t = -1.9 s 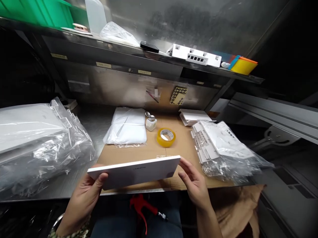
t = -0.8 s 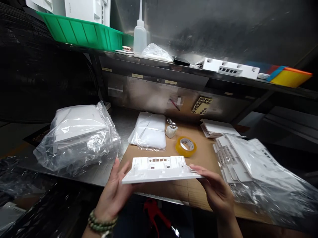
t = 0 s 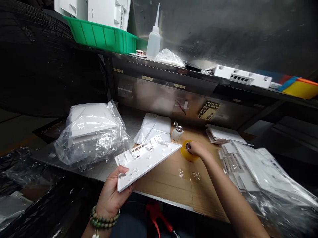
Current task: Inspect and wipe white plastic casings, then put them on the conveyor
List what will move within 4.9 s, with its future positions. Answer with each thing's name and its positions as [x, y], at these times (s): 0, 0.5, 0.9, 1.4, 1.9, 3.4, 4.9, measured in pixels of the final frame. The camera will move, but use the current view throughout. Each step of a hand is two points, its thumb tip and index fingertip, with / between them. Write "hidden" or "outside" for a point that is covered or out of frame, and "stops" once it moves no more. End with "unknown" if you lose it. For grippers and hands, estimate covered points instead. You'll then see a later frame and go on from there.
white plastic casing: [145, 159] [143, 156] [140, 155] [142, 147] [154, 150] [153, 156] hidden
small white wiping cloth: [189, 147] [183, 129] [186, 127] [184, 125] [154, 177] [168, 186] [194, 155]
left hand: [131, 170]/[131, 157] [132, 162]/[132, 156] [131, 161]/[130, 154] [133, 154]/[134, 147] [147, 157]/[151, 148] [150, 165]/[142, 150] unknown
right hand: [187, 147]/[190, 148] [177, 129]/[181, 128] [183, 123]/[187, 126] [183, 125]/[183, 125] [154, 182]/[152, 175] [170, 189]/[168, 184] [197, 156]/[196, 153]

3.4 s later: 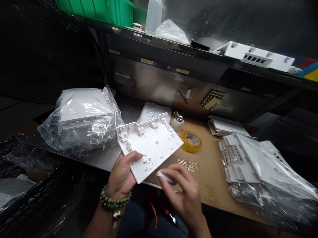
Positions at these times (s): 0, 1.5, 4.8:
small white wiping cloth: [164, 176] [192, 145] [191, 141]
right hand: [166, 178]/[163, 174] [197, 146]/[196, 142] unknown

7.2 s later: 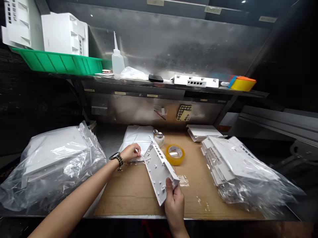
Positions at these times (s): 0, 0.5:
left hand: [140, 155]/[138, 155] [141, 147]/[152, 138]
right hand: [168, 179]/[165, 177] [175, 185]/[174, 180]

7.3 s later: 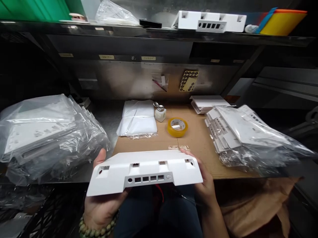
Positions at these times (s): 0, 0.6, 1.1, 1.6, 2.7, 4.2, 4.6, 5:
white plastic casing: [145, 172] [148, 166] [141, 165] [137, 167] [139, 169] hidden hidden [140, 162]
small white wiping cloth: [176, 126] [176, 126] [176, 126] [176, 126] [176, 126] [164, 139] [181, 125] [181, 139]
left hand: [105, 153]/[128, 148] [103, 156]/[123, 147] [73, 175]/[104, 166] unknown
right hand: [187, 169]/[186, 153] [189, 164]/[186, 152] [194, 170]/[190, 156] [191, 172]/[188, 157] [185, 164]/[183, 155] [163, 143]/[163, 136] [180, 131]/[181, 126] [176, 138]/[177, 136]

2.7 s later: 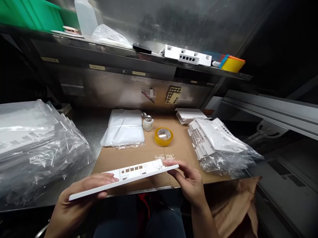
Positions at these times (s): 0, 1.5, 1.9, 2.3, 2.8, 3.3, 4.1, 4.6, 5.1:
white plastic casing: [127, 178] hidden hidden [128, 172] [132, 160] [128, 162] [108, 173] [110, 178] [118, 185]
small white wiping cloth: [162, 136] [152, 149] [167, 135] [167, 148] [170, 148] [170, 154] [169, 164] [176, 151] [162, 140]
right hand: [171, 171]/[169, 162] [151, 152]/[152, 146] [166, 141]/[167, 137] [163, 147]/[163, 146] [166, 147]/[168, 144] [114, 206]/[106, 204] [169, 164]/[168, 160] [172, 152]/[172, 146] [161, 141]/[160, 137]

